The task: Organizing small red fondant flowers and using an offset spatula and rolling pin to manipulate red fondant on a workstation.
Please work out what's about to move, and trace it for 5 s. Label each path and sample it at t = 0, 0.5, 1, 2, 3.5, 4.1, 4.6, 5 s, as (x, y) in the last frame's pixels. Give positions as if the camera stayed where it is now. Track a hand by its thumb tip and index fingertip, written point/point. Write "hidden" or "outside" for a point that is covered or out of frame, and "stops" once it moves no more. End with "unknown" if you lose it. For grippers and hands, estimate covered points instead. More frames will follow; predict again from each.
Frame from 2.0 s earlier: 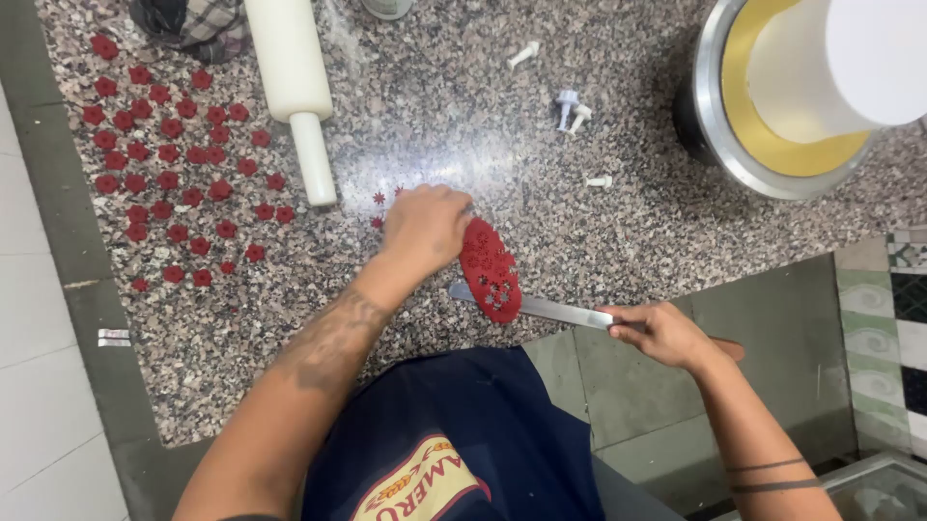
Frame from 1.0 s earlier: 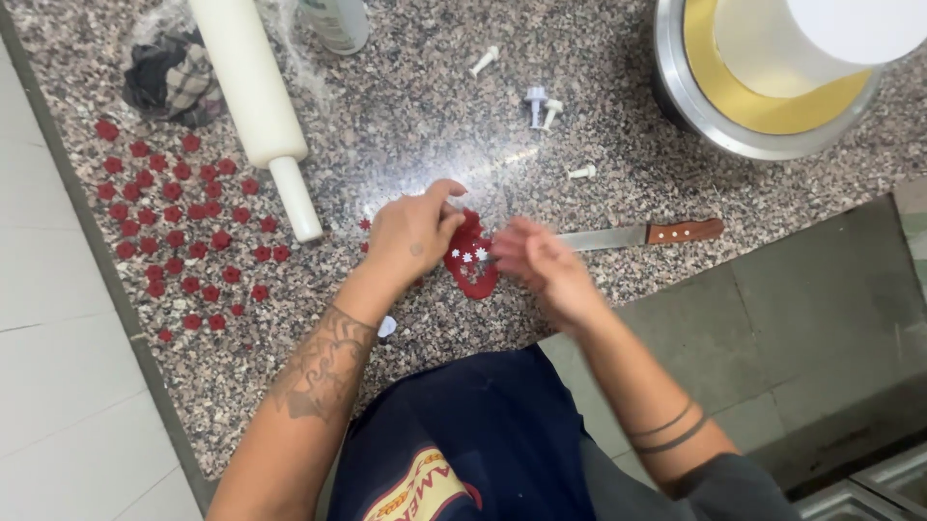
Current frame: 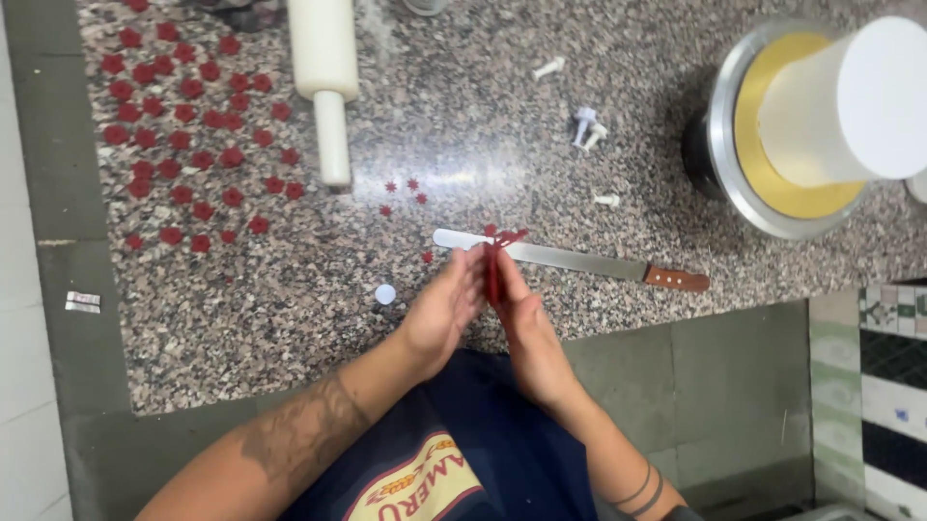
red fondant sheet with cut-outs: (492, 272) (475, 270) (481, 305) (469, 328) (391, 319) (396, 308) (379, 310) (377, 315)
C-shaped red fondant scrap: hidden hidden (497, 245) (524, 255) stops
left hand: (456, 250)/(493, 245) (454, 252)/(483, 256) (468, 289)/(487, 290) (451, 309)/(469, 301) (360, 312)/(382, 295) (377, 309)/(396, 284) (352, 308)/(373, 285) (393, 318)/(387, 291)
right hand: (545, 293)/(501, 253) (559, 284)/(534, 271) (524, 280)/(492, 282) (553, 273)/(508, 273) (418, 299)/(409, 292) (427, 280)/(411, 270) (438, 283)/(420, 268) (422, 309)/(402, 292)

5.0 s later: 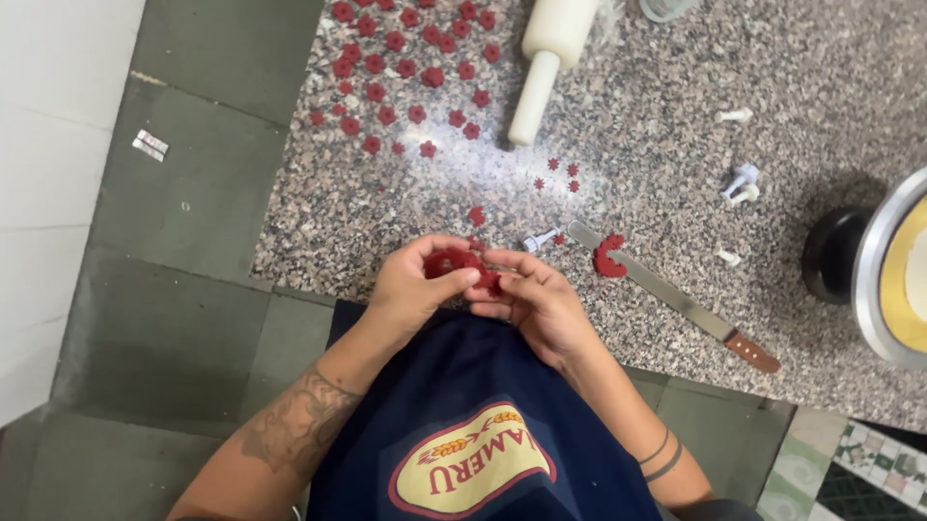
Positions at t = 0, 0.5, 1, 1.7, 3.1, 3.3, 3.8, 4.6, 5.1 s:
red fondant sheet with cut-outs: (453, 266) (456, 263) (456, 263) (435, 269) (436, 257) (442, 269) (442, 264) (436, 252) (389, 287)
left hand: (471, 274)/(468, 248) (475, 273)/(469, 246) (475, 274)/(468, 242) (423, 263)/(422, 242) (410, 262)/(421, 239) (414, 275)/(422, 252) (423, 277)/(426, 247) (413, 263)/(413, 231) (365, 294)/(365, 266)
right hand: (504, 275)/(484, 254) (498, 278)/(486, 269) (495, 276)/(487, 271) (405, 130)/(387, 106) (447, 273)/(448, 267) (459, 262)/(459, 260) (467, 262)/(460, 260) (450, 274)/(451, 265) (362, 181)/(365, 175)

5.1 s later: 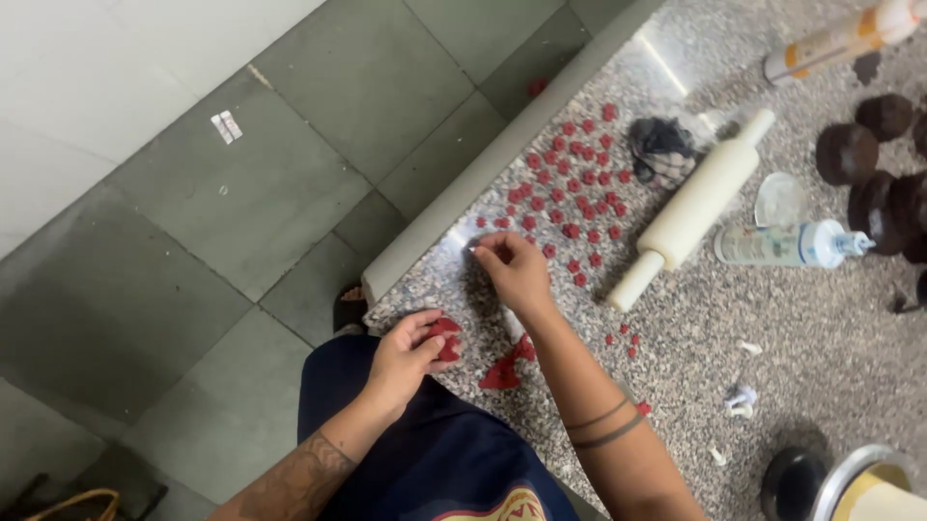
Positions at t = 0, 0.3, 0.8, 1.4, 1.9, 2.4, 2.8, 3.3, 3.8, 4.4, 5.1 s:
long spatula knife with wooden handle: (657, 460) (657, 460) (657, 460) (657, 460) (657, 460) (657, 460) (657, 460) (652, 458) (652, 420) (651, 413) (627, 469)
red fondant sheet with cut-outs: (445, 340) (434, 335) (464, 343) (524, 368) (518, 393) stops
pale blue plunger cutter: (579, 364) (579, 364) (579, 364) (579, 364) (579, 364) (577, 376) (593, 410) stops
tiny red fondant flower: (620, 321) (620, 321) (620, 321) (620, 321) (620, 321) (620, 321) (620, 321) (620, 321) (620, 321) (586, 311) (608, 359)
tiny red fondant flower: (609, 310) (609, 310) (609, 310) (609, 310) (609, 310) (609, 310) (609, 310) (609, 310) (609, 310) (612, 325) (651, 347)
tiny red fondant flower: (616, 333) (616, 333) (616, 333) (616, 333) (616, 333) (616, 333) (616, 333) (616, 333) (616, 333) (623, 345) (661, 364)
left hand: (439, 338)/(442, 314) (427, 329)/(433, 307) (471, 331)/(479, 319) (561, 390)/(566, 370) (585, 395)/(594, 369) (579, 387)/(595, 354) (584, 368)/(590, 341) (597, 381)/(592, 375) (576, 341)/(573, 335) (542, 326)/(537, 315) (553, 312)/(558, 312)
right hand: (480, 250)/(481, 246) (525, 260)/(524, 250) (574, 389)/(579, 377) (617, 442)/(625, 437) (621, 403)/(629, 397) (604, 383)/(603, 366) (611, 378)/(620, 371) (642, 457)/(653, 450) (647, 419)/(652, 400) (630, 381)/(624, 358) (624, 452)/(627, 425)

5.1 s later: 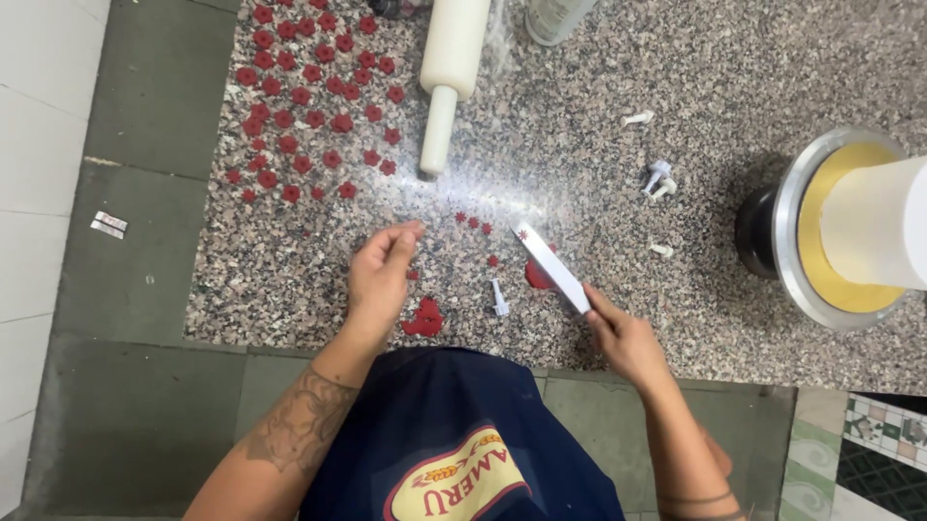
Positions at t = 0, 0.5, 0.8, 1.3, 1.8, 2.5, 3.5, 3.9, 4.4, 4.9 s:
long spatula knife with wooden handle: (603, 327) (568, 365) (558, 369) (568, 347) (489, 316) (474, 368) (497, 320) (427, 319) (421, 320) (453, 319)
tiny red fondant flower: (521, 234) (538, 254) (443, 287) (348, 276) (242, 293) hidden hidden hidden hidden hidden
tiny red fondant flower: (461, 217) (461, 217) (461, 217) (469, 224) (367, 200) stops
tiny red fondant flower: (474, 223) (474, 223) (474, 223) (480, 228) hidden hidden (391, 224) (308, 238) (264, 250) (278, 245)
tiny red fondant flower: (487, 229) (487, 229) (487, 229) (488, 231) hidden hidden (403, 225) (360, 246) stops
left hand: (405, 234)/(420, 227) (436, 275)/(436, 258) (435, 247)/(463, 253) (337, 244)/(359, 250) (219, 268)/(243, 265) (179, 151)/(241, 140) (353, 257)/(359, 246) (223, 224)/(229, 214) (267, 255)/(246, 238) (285, 252)/(265, 241)
right hand: (588, 314)/(585, 284) (569, 362)/(570, 334) (555, 370)/(552, 339) (560, 332)/(560, 302) (478, 305)/(472, 272) (470, 373)/(483, 341) (495, 320)/(495, 287) (424, 318)/(420, 285) (418, 326)/(416, 290) (452, 323)/(450, 290)

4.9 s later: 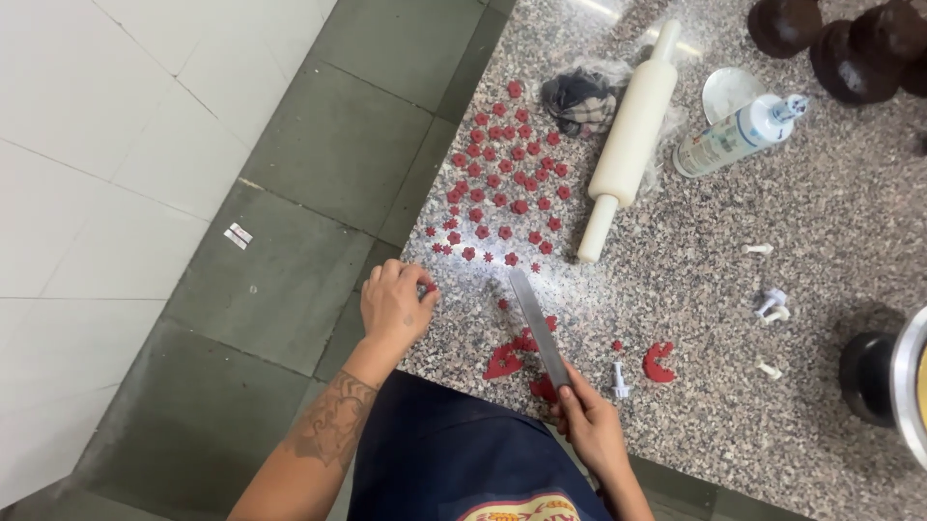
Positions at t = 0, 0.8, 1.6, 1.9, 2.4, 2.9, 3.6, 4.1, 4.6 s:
long spatula knife with wooden handle: (562, 388) (583, 368) (564, 396) (568, 395) (583, 389) (603, 396) (603, 411) (630, 434) (649, 442)
left hand: (437, 295)/(426, 283) (438, 228)/(441, 199) (484, 311)/(486, 291) (481, 311)/(478, 297) (462, 255)/(460, 246) (439, 240)/(439, 220) (493, 264)/(491, 247) (512, 322)/(511, 305) (579, 344)/(578, 330)
right hand: (563, 391)/(562, 360) (582, 372)/(580, 350) (562, 393)/(556, 364) (565, 395)/(559, 366) (583, 391)/(580, 367) (603, 400)/(599, 380) (601, 411)/(603, 383) (631, 434)/(634, 408) (649, 440)/(653, 416)

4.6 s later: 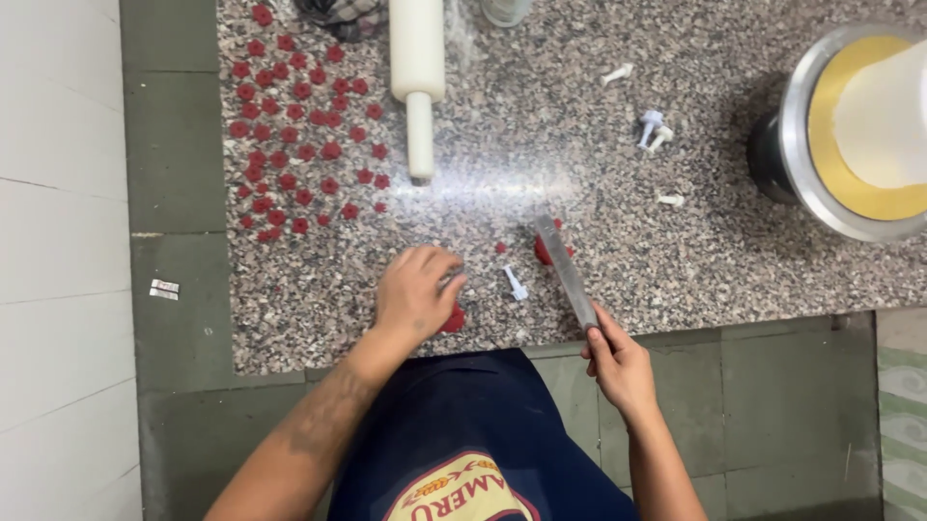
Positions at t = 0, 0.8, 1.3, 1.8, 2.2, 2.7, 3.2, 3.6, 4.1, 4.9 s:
long spatula knife with wooden handle: (594, 333) (614, 328) (568, 284) (575, 296) (629, 289) (624, 221) (623, 213) stops
red fondant sheet with cut-outs: (453, 318) (453, 318) (453, 318) (453, 318) (453, 318) (453, 318) (453, 318) (453, 318) (423, 288) (441, 282)
ragged red fondant strip: (398, 315) (398, 315) (398, 315) (398, 315) (398, 315) (398, 315) (398, 315) (398, 315) (408, 291) hidden
tiny red fondant flower: (501, 247) (479, 251) (232, 199) hidden hidden hidden hidden hidden hidden hidden
left hand: (462, 279)/(454, 264) (475, 256)/(465, 248) (244, 205)/(232, 199) (233, 240)/(228, 231) (315, 314)/(303, 307) (398, 325)/(387, 315) (335, 335)/(322, 327) (348, 343)/(329, 325) (402, 320)/(388, 289) (371, 324)/(366, 312)
right hand: (591, 332)/(592, 305) (616, 337)/(617, 314) (567, 291)/(564, 273) (571, 300)/(567, 288) (627, 283)/(619, 274) (606, 208)/(612, 197) (595, 235)/(606, 212) (534, 315)/(539, 295) (443, 309)/(438, 299) (427, 302)/(396, 281)

